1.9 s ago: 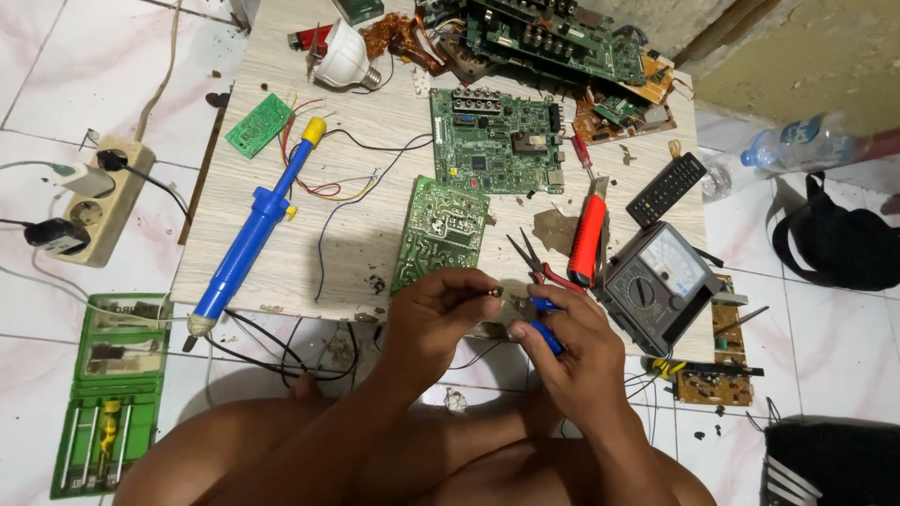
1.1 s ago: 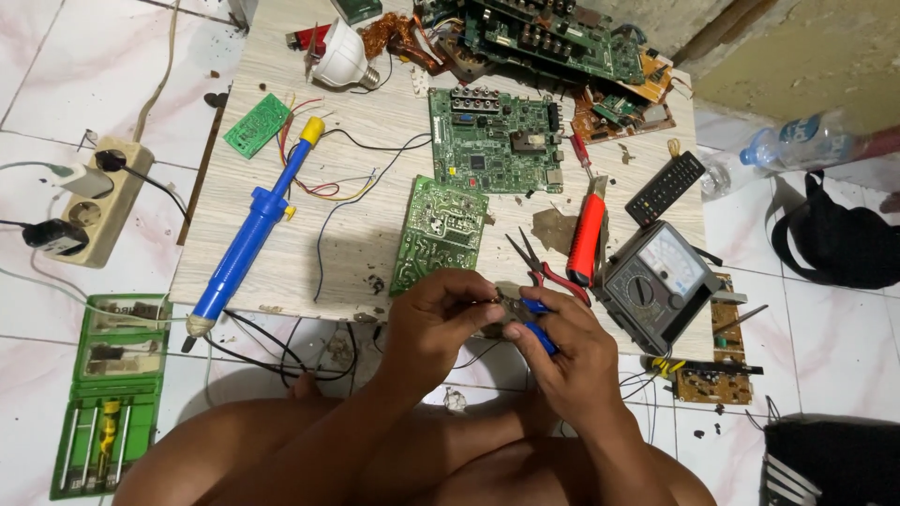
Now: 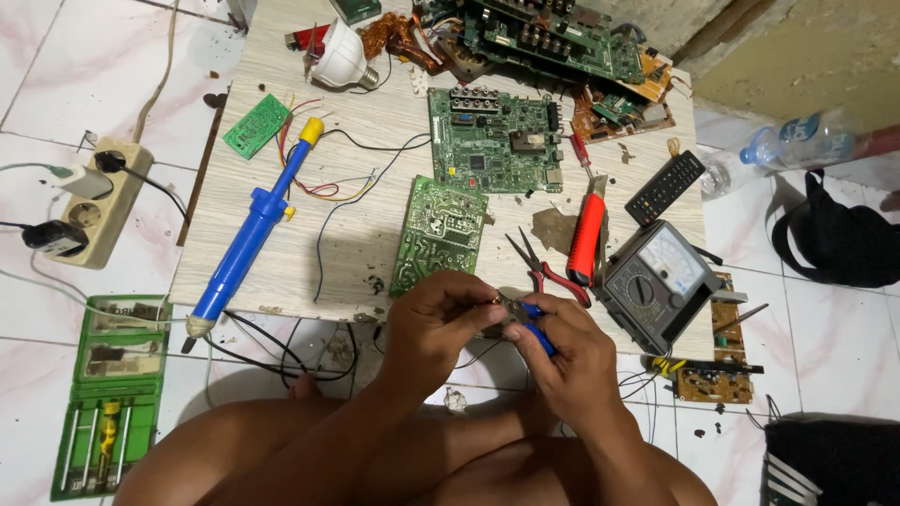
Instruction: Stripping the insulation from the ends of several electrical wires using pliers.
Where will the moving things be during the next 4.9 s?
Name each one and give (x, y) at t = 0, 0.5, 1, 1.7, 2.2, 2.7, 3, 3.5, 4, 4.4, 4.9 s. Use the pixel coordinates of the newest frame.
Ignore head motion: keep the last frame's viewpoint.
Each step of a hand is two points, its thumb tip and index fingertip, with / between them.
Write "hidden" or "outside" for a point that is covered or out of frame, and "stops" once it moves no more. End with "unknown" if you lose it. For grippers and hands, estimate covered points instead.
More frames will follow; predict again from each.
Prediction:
left hand: (495, 317)/(490, 301) (493, 313)/(486, 298) (492, 315)/(484, 294) (493, 318)/(485, 301) (496, 319)/(488, 289) stops
right hand: (509, 335)/(528, 349) (510, 333)/(525, 335) (510, 335)/(524, 345) (508, 337)/(527, 344) (513, 331)/(525, 324) (518, 330)/(536, 337) (514, 330)/(534, 334) stops

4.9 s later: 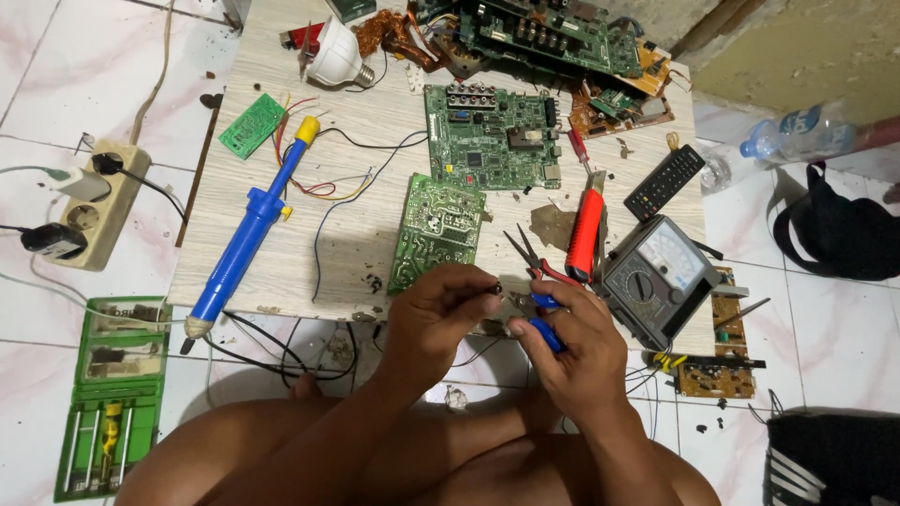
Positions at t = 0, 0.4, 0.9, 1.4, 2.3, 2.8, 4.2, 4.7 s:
right hand: (510, 329)/(530, 328) (508, 329)/(530, 335) (511, 329)/(544, 353) (517, 327)/(533, 337) (510, 328)/(537, 345) (516, 326)/(530, 333) (519, 326)/(535, 332) (509, 333)/(533, 342)

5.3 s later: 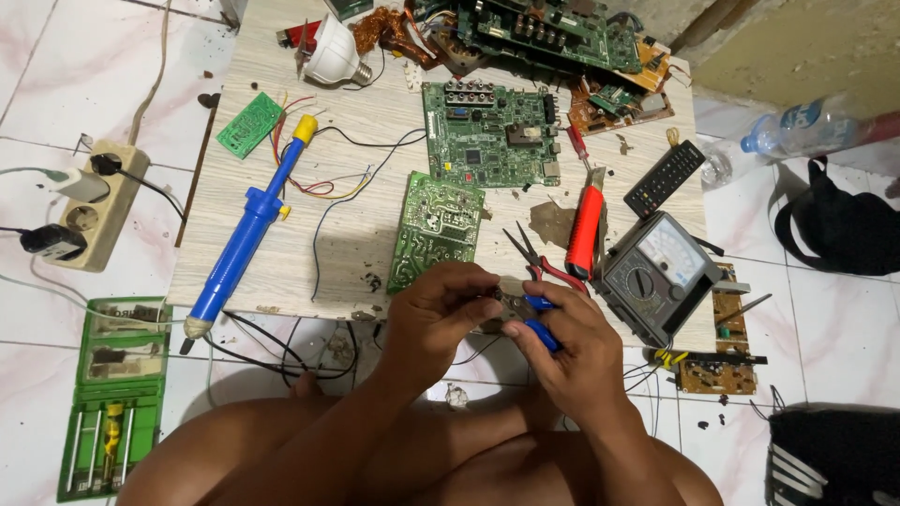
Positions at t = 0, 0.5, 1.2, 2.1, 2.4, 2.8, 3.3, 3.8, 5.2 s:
left hand: (493, 311)/(493, 288) (494, 314)/(494, 298) (495, 313)/(487, 294) (497, 310)/(489, 291) (492, 307)/(498, 310) (480, 295)/(499, 307) (494, 308)/(500, 303) (495, 311)/(499, 304) (497, 312)/(492, 289)
right hand: (507, 332)/(531, 341) (505, 332)/(529, 329) (508, 331)/(525, 334) (515, 326)/(519, 331) (510, 329)/(519, 337) (516, 327)/(535, 343) (511, 331)/(534, 348) (509, 328)/(533, 346) (520, 321)/(497, 338)

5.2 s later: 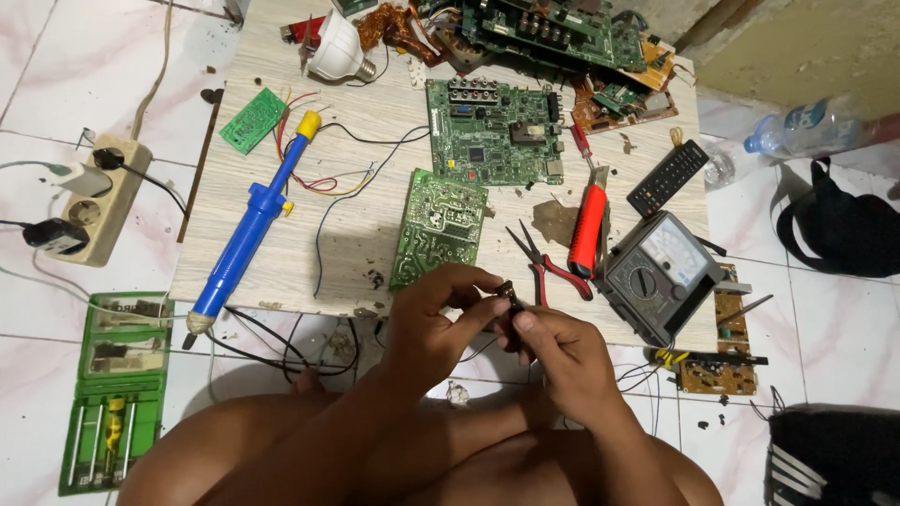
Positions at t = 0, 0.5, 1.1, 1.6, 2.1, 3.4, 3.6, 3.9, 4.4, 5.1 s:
blue-handled cutting pliers: (517, 312) (534, 310) (534, 312) (533, 312) (534, 313) (516, 268) (514, 266) stops
small black component with copper wire: (503, 288) (493, 286) (496, 291) (498, 294) (500, 298) (495, 291) (493, 295) (513, 312) (518, 321) (530, 329)
left hand: (500, 311)/(496, 288) (494, 309)/(488, 280) (498, 314)/(492, 287) (503, 315)/(493, 292) (502, 313)/(499, 294) (505, 309)/(498, 281) (501, 313)/(490, 289) (509, 326)/(499, 301) (514, 335)/(513, 322) (513, 343)/(512, 342)
right hand: (523, 320)/(500, 337) (520, 327)/(526, 329) (517, 328)/(527, 322) (514, 330)/(526, 325) (514, 330)/(529, 327) (507, 284)/(518, 271) (521, 286)/(527, 279) (531, 328)/(525, 320) (531, 327)/(526, 328) (543, 343)/(536, 340)

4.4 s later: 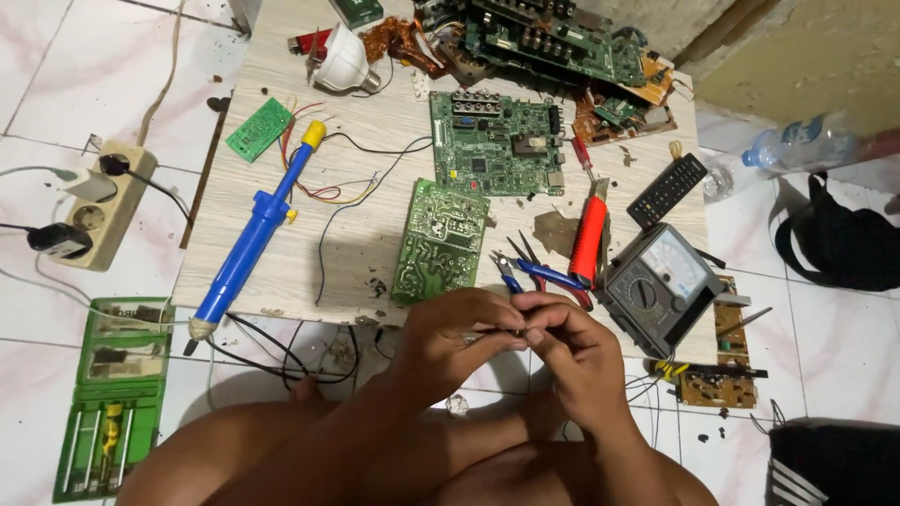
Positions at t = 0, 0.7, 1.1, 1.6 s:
small black component with copper wire: (520, 330) (532, 339) (529, 330) (504, 303)
left hand: (516, 344)/(515, 331) (516, 352)/(514, 351) (520, 351)/(515, 336) (504, 327)/(496, 304)
right hand: (533, 336)/(528, 337) (544, 352)/(538, 349) (544, 342)/(541, 346) (546, 333)/(549, 324)

